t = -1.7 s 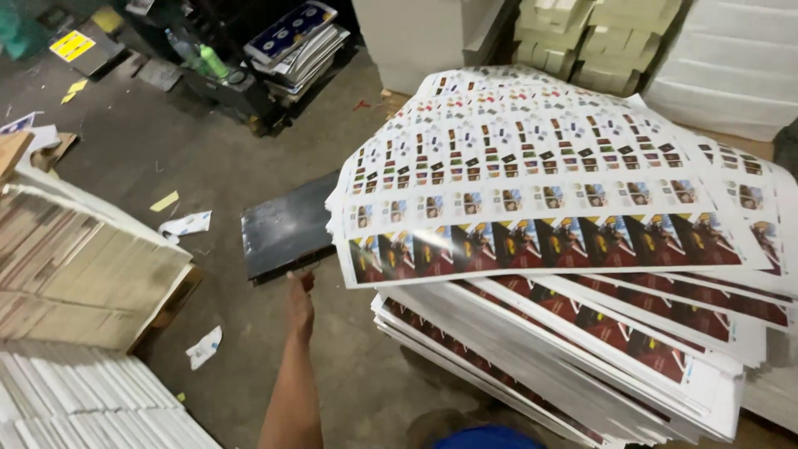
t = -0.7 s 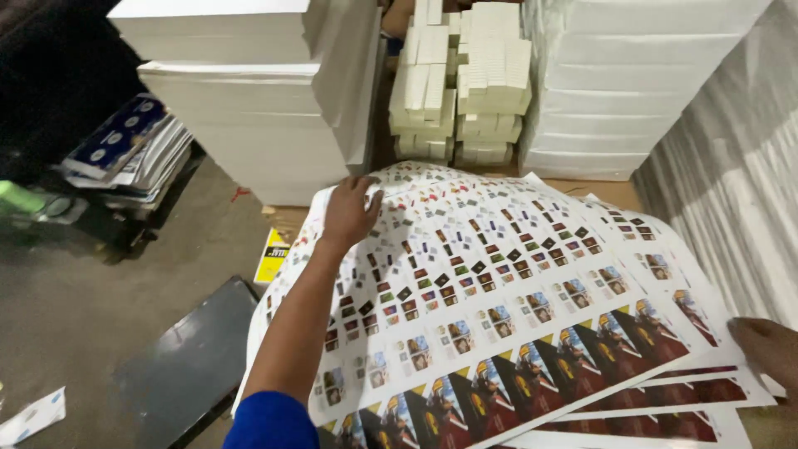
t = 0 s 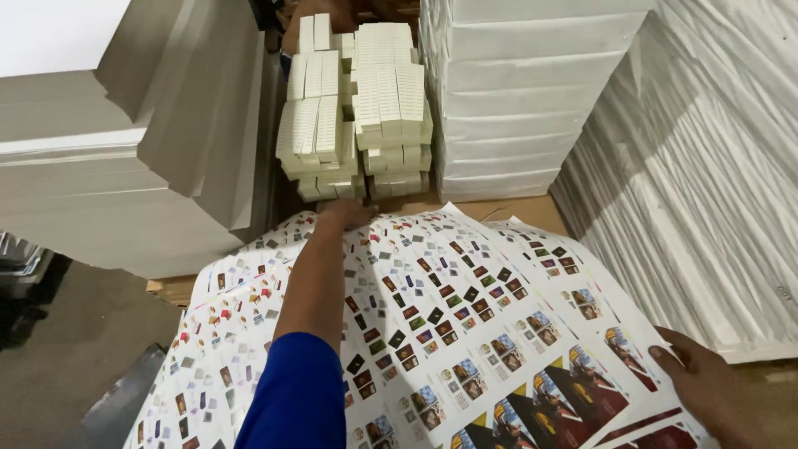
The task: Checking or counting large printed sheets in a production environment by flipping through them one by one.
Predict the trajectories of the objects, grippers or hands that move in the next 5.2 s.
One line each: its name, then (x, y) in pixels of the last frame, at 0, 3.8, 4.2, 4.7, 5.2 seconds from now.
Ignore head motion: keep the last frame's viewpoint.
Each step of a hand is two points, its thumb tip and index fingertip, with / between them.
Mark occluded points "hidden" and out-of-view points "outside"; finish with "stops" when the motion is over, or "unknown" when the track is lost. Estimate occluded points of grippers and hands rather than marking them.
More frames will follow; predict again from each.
bundle of large printed sheets: (405, 343) (431, 357) (431, 327) (487, 361) (468, 346)
left hand: (373, 210)/(357, 215) (333, 228)/(325, 233) (429, 188)/(406, 213) (489, 201)/(465, 206) (468, 198)/(436, 202)

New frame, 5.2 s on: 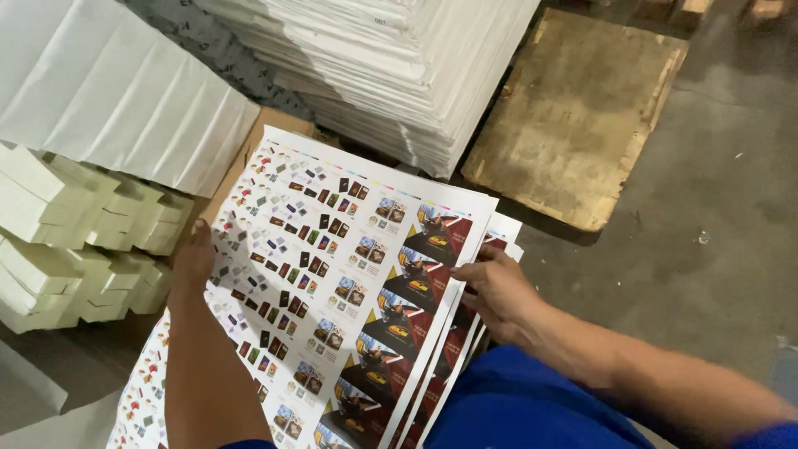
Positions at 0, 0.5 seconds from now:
bundle of large printed sheets: (299, 318) (313, 307)
right hand: (449, 277)/(469, 252) (478, 279)/(472, 264)

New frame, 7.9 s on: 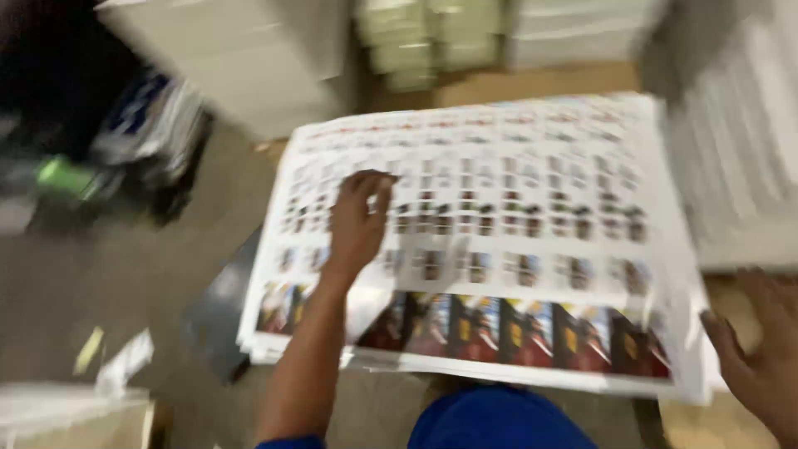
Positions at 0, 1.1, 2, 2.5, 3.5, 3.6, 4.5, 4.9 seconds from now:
bundle of large printed sheets: (468, 231) (534, 225) (576, 227) (612, 241) (611, 228) (611, 229) (543, 224) (534, 225)
small white paper strip: (394, 178) hidden (666, 140) (739, 270) (723, 269) (721, 268) (650, 137) (595, 128)
left hand: (388, 187)/(393, 184) (605, 98)/(572, 111) (667, 148)/(690, 132) (720, 293)/(740, 282) (705, 295)/(718, 282) (713, 293)/(719, 288) (656, 143)/(654, 126) (485, 87)/(468, 107)
right hand: (718, 315)/(748, 281) (701, 404)/(722, 390) (700, 385)/(734, 368) (735, 387)/(747, 378) (721, 376)/(740, 372) (728, 378)/(735, 377) (691, 411)/(708, 383) (771, 416)/(783, 380)

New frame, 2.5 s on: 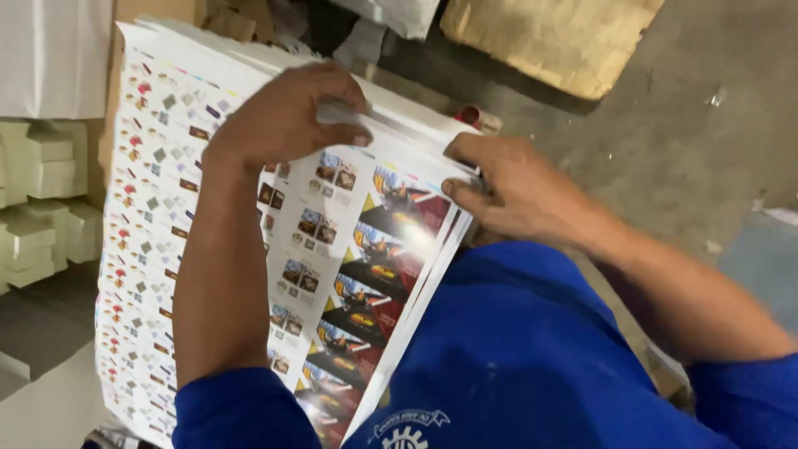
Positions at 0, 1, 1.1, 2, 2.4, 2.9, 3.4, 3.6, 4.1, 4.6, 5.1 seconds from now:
bundle of large printed sheets: (268, 256) (254, 248) (254, 249) (271, 248) (281, 236) (274, 270) (267, 242) (261, 263) (271, 264) (254, 269) (244, 262)
small white paper strip: (339, 115) (335, 130) (334, 131) (180, 104) (160, 157) (139, 216) hidden hidden hidden hidden (273, 81)
left hand: (361, 145)/(356, 115) (361, 159)/(349, 140) (360, 150)/(358, 141) (186, 107)/(170, 89) (103, 230)/(135, 243) (144, 214)/(120, 213) (265, 100)/(267, 109) (254, 105)/(266, 119) (245, 109)/(268, 125) (243, 100)/(272, 116) (201, 81)/(269, 92)
right hand: (455, 189)/(454, 164) (441, 199)/(441, 178) (443, 197)/(444, 186) (497, 172)/(478, 136) (519, 102)/(489, 69) (478, 129)/(489, 97) (484, 140)/(488, 105) (477, 132)/(473, 98) (469, 120)/(482, 77) (439, 178)/(429, 137) (445, 183)/(432, 144)

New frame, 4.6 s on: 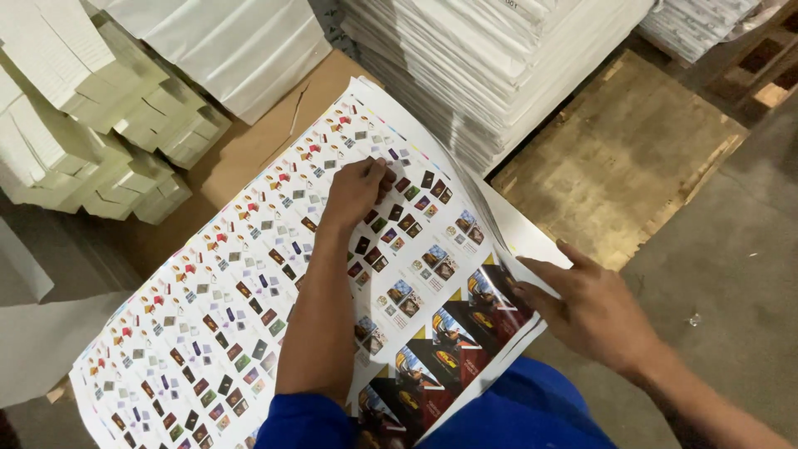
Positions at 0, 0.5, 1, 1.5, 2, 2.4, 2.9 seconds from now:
bundle of large printed sheets: (318, 293) (323, 284) (320, 302) (303, 310) (288, 327) (287, 337) (303, 318)
small white paper strip: hidden (419, 165) hidden hidden hidden hidden (410, 187)
left hand: (381, 163)/(389, 183) (379, 141)/(404, 168) (402, 165)/(388, 166) (408, 176)/(388, 173) (403, 177)/(385, 173) (401, 174)/(383, 175) (418, 201)/(414, 180)
right hand: (522, 294)/(522, 260) (523, 300)/(524, 266) (533, 330)/(515, 290) (529, 325)/(521, 290) (524, 319)/(517, 293) (527, 316)/(519, 285) (553, 290)/(558, 257)

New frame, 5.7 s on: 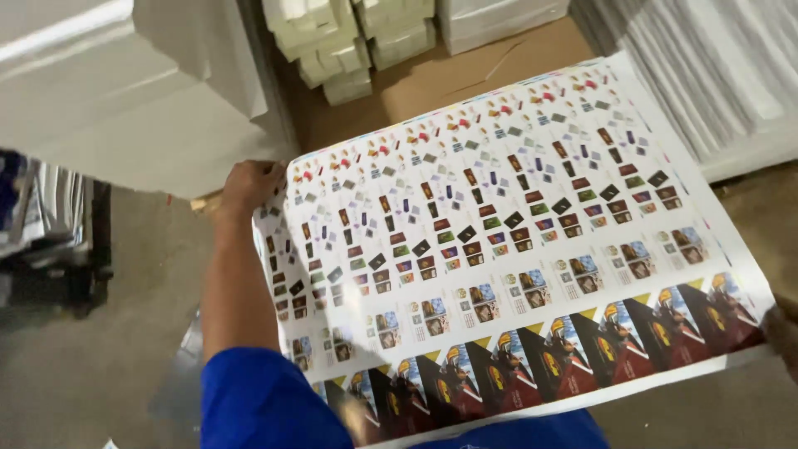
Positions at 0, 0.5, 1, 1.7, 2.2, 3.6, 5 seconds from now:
bundle of large printed sheets: (493, 249) (500, 234) (543, 240) (616, 250) (596, 254) (577, 235) (551, 239)
left hand: (281, 168)/(279, 183) (285, 157)/(275, 182) (464, 79)/(450, 81) (627, 50)/(548, 70) (581, 34)/(544, 59) (529, 108)/(527, 83) (521, 83)/(495, 67)

